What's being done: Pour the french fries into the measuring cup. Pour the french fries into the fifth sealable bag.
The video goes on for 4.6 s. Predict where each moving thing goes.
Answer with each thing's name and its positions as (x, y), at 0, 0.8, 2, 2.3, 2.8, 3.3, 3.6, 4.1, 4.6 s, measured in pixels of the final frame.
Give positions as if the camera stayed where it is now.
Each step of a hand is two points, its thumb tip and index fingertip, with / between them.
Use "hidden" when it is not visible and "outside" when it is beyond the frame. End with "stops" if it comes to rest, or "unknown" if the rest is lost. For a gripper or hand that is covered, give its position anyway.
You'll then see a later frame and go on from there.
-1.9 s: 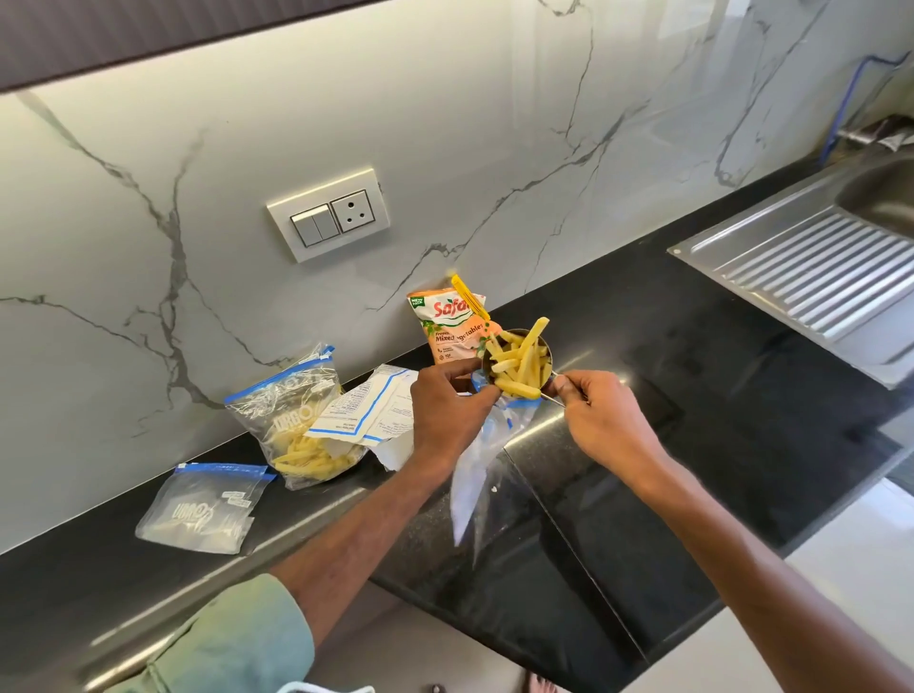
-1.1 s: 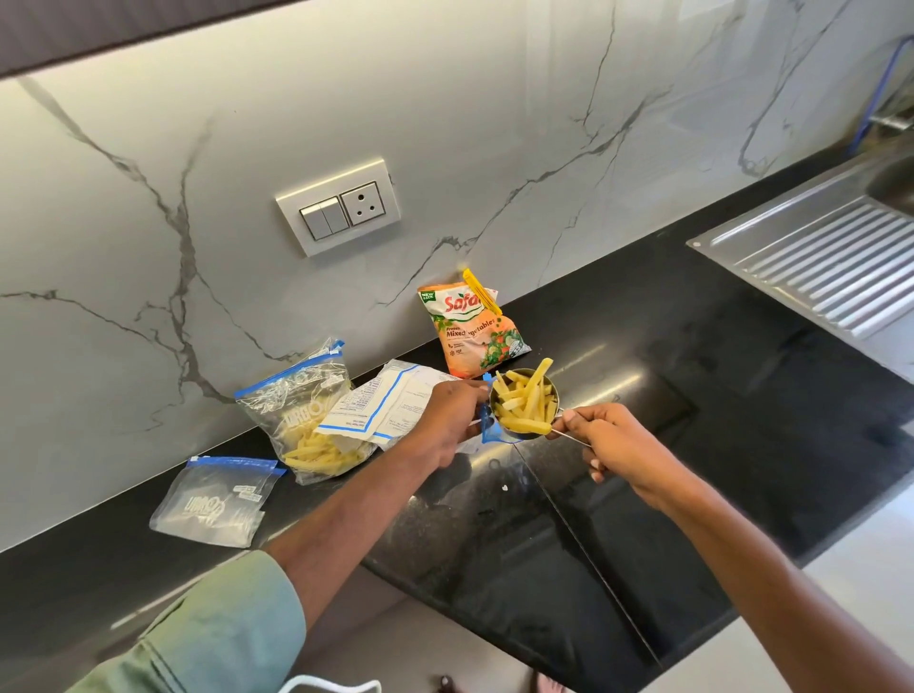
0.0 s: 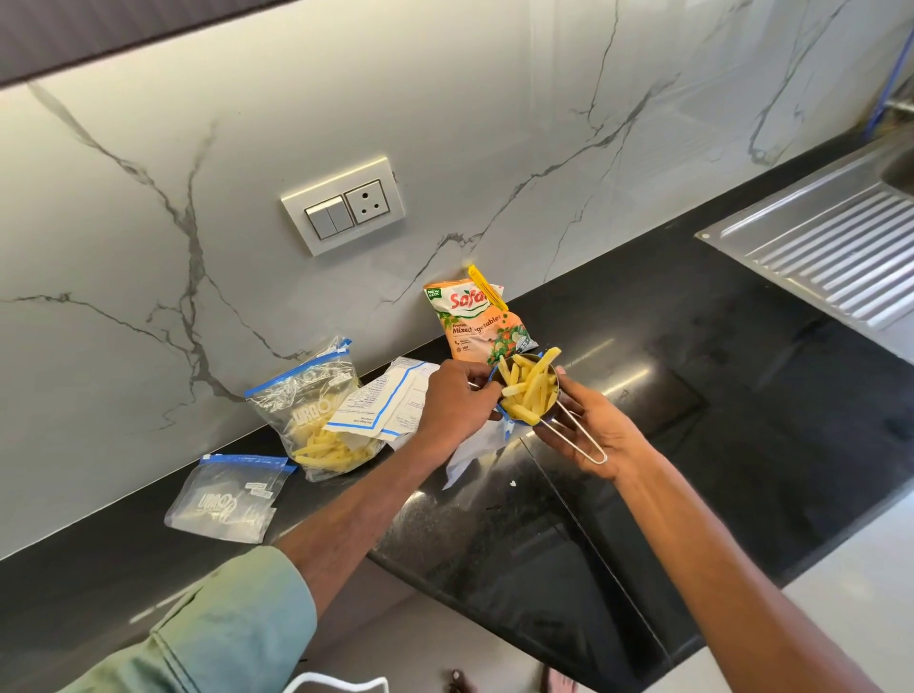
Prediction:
steel measuring cup with wire handle: (527, 389) (526, 370) (524, 403) (533, 401) (525, 402) (518, 404) (513, 400) (496, 390) (472, 361)
clear zip bag with blue seal: (481, 440) (525, 403) (531, 449) (554, 449) (539, 454) (528, 462) (535, 467) (530, 478) (507, 452)
left hand: (500, 379)/(506, 376) (495, 367)/(497, 365) (501, 389)/(501, 414) (478, 390)/(492, 396) (462, 382)/(474, 393) (429, 382)/(458, 400) (423, 407)/(444, 418) (423, 421)/(431, 413) (367, 335)/(407, 362)
right hand: (551, 373)/(531, 391) (569, 339)/(566, 357) (542, 375)/(543, 381) (542, 364)/(544, 372) (547, 362)/(546, 372) (540, 366)/(540, 375) (532, 365)/(529, 374) (530, 370)/(522, 376) (501, 384)/(492, 384)

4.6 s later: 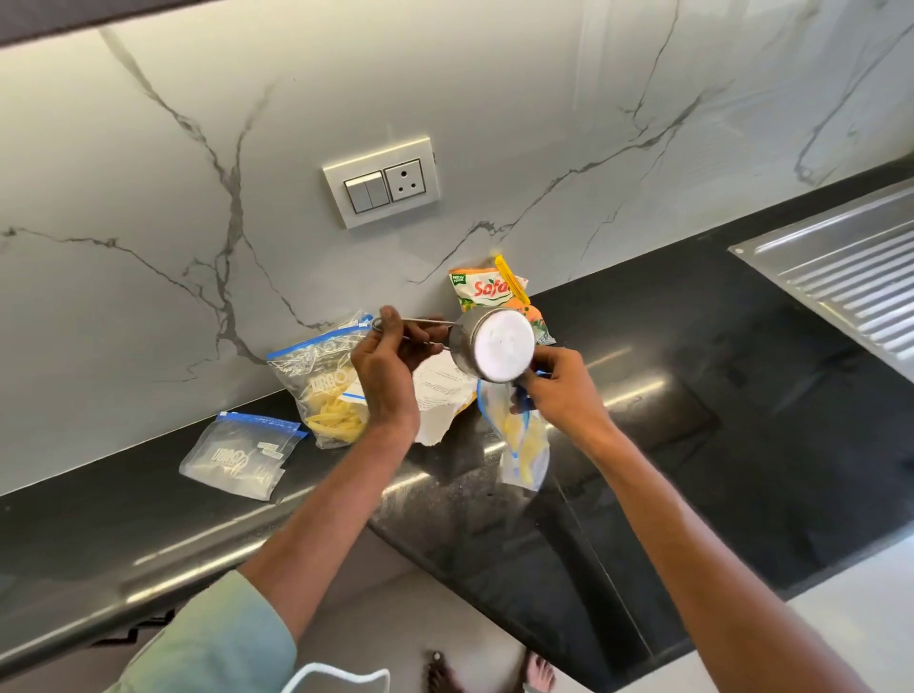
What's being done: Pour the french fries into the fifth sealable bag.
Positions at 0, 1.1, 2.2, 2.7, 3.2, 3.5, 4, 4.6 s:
steel measuring cup with wire handle: (494, 344) (505, 351) hidden (502, 411) stops
clear zip bag with blue seal: (518, 436) (485, 439) (431, 470) stops
white french fries packet with blue stripes: (433, 391) (433, 391) (414, 369) (439, 299) (546, 307) (557, 341) (528, 348) (524, 346)
left hand: (395, 308)/(430, 338) (479, 368)/(457, 342) (388, 388)/(379, 417) (431, 281)/(442, 306) (501, 292)/(510, 304) (499, 352)/(496, 346) (467, 384)/(469, 374) (474, 393)/(474, 392)
right hand: (518, 372)/(509, 372) (532, 390)/(516, 372) (478, 397)/(500, 364) (541, 363)/(546, 366) (613, 341)/(590, 351) (649, 346)/(628, 361) (623, 346)/(617, 359) (620, 331)/(615, 339)

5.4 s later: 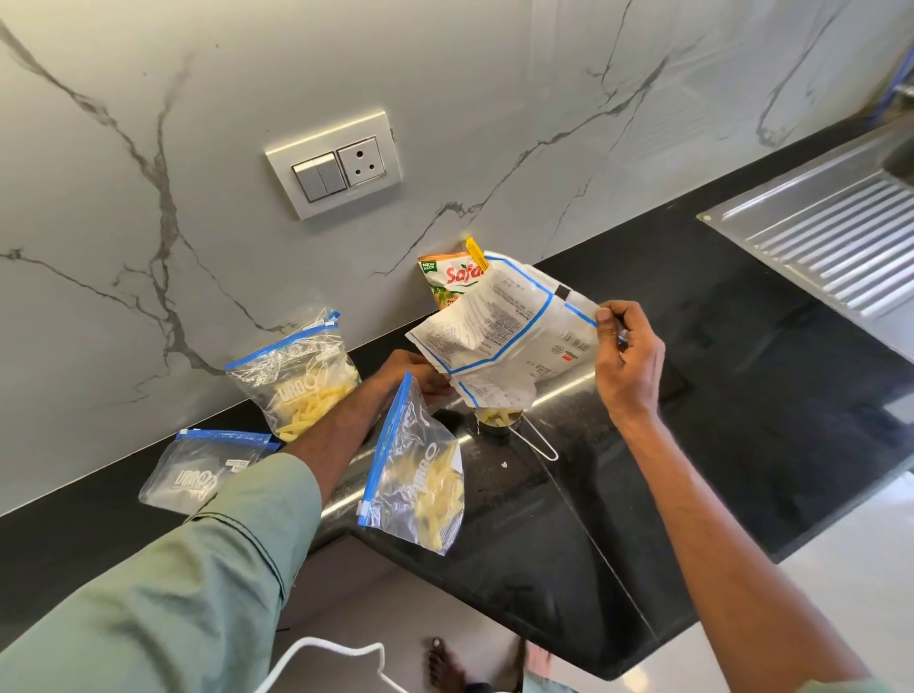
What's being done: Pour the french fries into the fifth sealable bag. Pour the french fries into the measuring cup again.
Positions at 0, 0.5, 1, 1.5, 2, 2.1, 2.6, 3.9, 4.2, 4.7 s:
steel measuring cup with wire handle: (497, 420) (497, 420) (497, 420) (497, 420) (497, 420) (497, 420) (483, 416) (354, 480) (379, 509) (368, 560)
clear zip bag with blue seal: (416, 474) (416, 474) (416, 474) (416, 474) (416, 474) (416, 474) (416, 474) (439, 495) stops
white french fries packet with blue stripes: (503, 334) (510, 324) (541, 331) (575, 312) (459, 314) (409, 311) (416, 366) stops
left hand: (449, 384)/(449, 378) (445, 378)/(449, 374) (464, 323)/(466, 328) (521, 269)/(530, 278) (367, 282)/(371, 289) (335, 287)/(335, 299) (359, 397)/(353, 398) (445, 443)/(410, 412) (438, 453)/(402, 411) (440, 442)/(412, 415)
right hand: (606, 309)/(601, 317) (612, 295)/(605, 306) (623, 348)/(617, 346) (597, 364)/(588, 362) (546, 347)/(540, 358) (532, 358)/(535, 377) (529, 424)/(521, 441) (485, 416)/(469, 435) (499, 429)/(481, 445) (484, 455)/(500, 477)

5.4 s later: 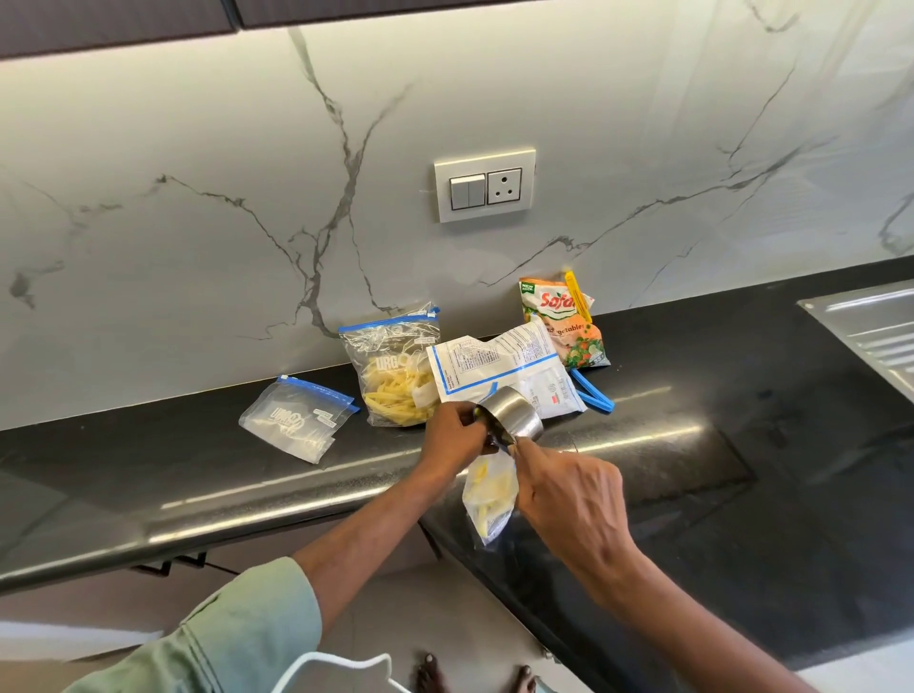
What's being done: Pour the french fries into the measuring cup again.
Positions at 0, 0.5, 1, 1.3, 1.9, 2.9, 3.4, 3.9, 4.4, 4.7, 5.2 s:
steel measuring cup with wire handle: (508, 417) (512, 425) (512, 426) (523, 415) (520, 408) (601, 392) (581, 464) (559, 466) (540, 463) stops
clear zip bag with blue seal: (490, 486) (494, 488) (503, 489) (516, 480) (534, 477) (529, 460) (510, 460) (501, 446) (467, 447) (449, 441) (404, 425)
left hand: (484, 428)/(493, 427) (507, 416)/(509, 411) (501, 434)/(501, 422) (496, 426)/(503, 407) (510, 406)/(507, 383) (519, 403)/(518, 391) (516, 396)/(489, 381) (490, 426)/(478, 408) (450, 395)/(460, 380) (427, 377)/(438, 365) (379, 356)/(385, 356)
right hand: (512, 472)/(530, 472) (538, 426)/(517, 442) (530, 414)/(519, 430) (539, 404)/(543, 416) (548, 387)/(547, 399) (643, 361)/(602, 373) (599, 457)/(571, 456) (590, 471)/(544, 500) (458, 396)/(457, 368) (416, 367)/(420, 354) (422, 366)/(426, 364)

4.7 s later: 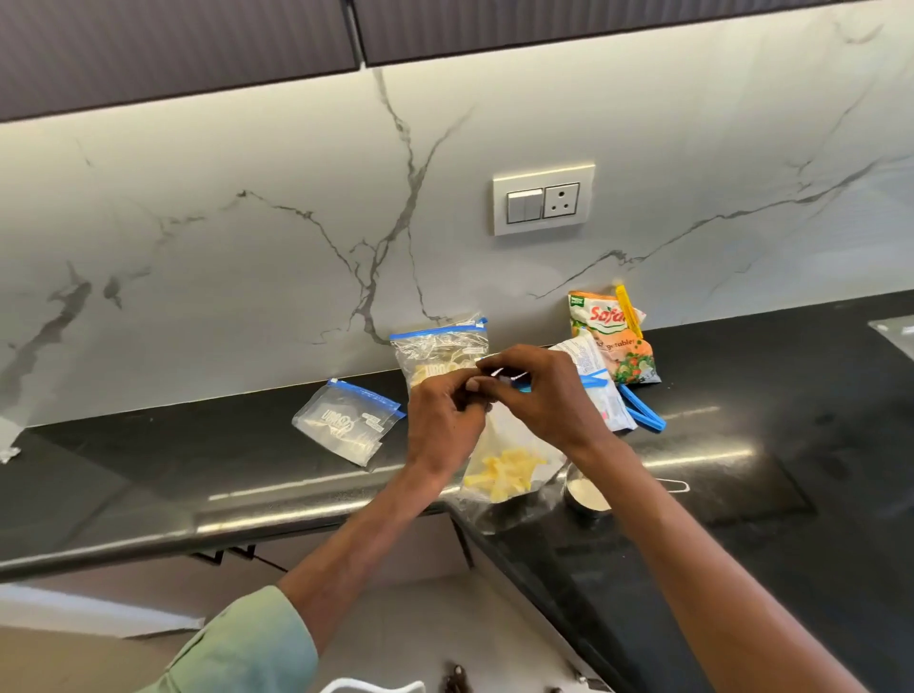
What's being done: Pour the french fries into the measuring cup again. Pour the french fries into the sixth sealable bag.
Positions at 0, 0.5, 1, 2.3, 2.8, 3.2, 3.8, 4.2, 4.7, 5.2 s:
clear zip bag with blue seal: (507, 453) (460, 434) (427, 405) (448, 400) (447, 399) (445, 396) (444, 398) (442, 396) (448, 387) (448, 387)
white french fries packet with blue stripes: (586, 380) (586, 380) (586, 380) (586, 380) (586, 380) (586, 380) (586, 380) (586, 380) (555, 402) (603, 340)
left hand: (486, 389)/(498, 377) (440, 365)/(446, 366) (364, 362)/(368, 372) (438, 383)/(398, 379) (435, 354)/(415, 368) (453, 388)/(400, 367) (436, 365)/(417, 362) (435, 347)/(420, 349) (506, 452)/(479, 397) (561, 367)/(528, 381)
right hand: (478, 378)/(481, 365) (480, 377)/(483, 375) (473, 352)/(478, 354) (446, 386)/(475, 356) (444, 366)/(468, 355) (453, 359)/(482, 352) (452, 384)/(482, 348) (443, 356)/(472, 337) (582, 382)/(641, 386) (632, 349)/(634, 348)

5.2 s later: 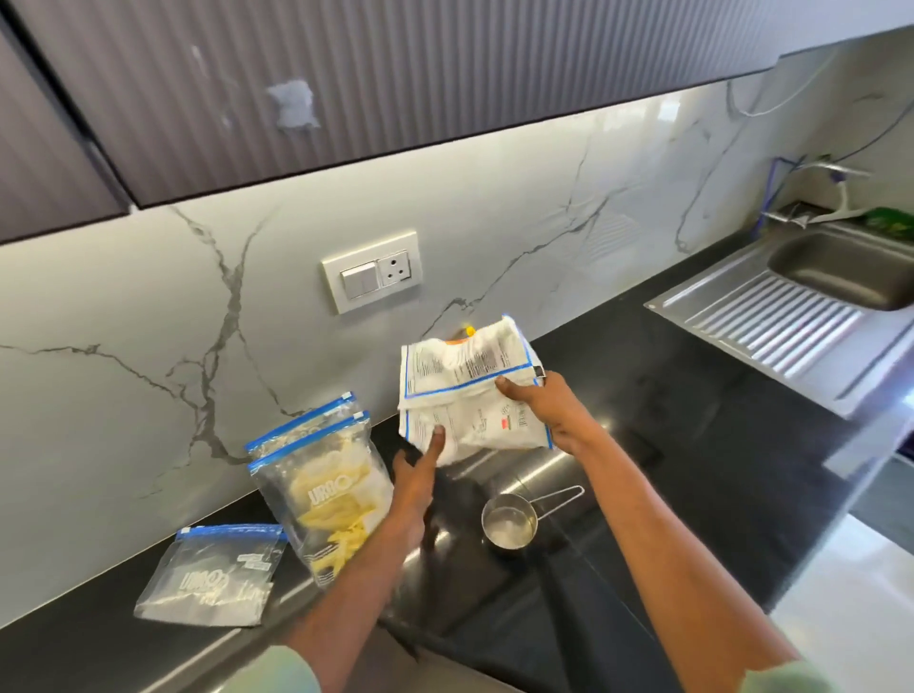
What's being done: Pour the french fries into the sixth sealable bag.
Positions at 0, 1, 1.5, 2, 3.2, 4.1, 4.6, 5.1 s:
white french fries packet with blue stripes: (471, 393) (749, 339) (886, 440) outside (884, 561) outside hidden hidden
left hand: (441, 426)/(414, 447) (655, 319)/(631, 313) (866, 393)/(880, 330) outside outside/(901, 461) outside unknown
right hand: (496, 388)/(498, 386) (816, 373)/(796, 355) (889, 418)/(876, 401) outside outside outside unknown

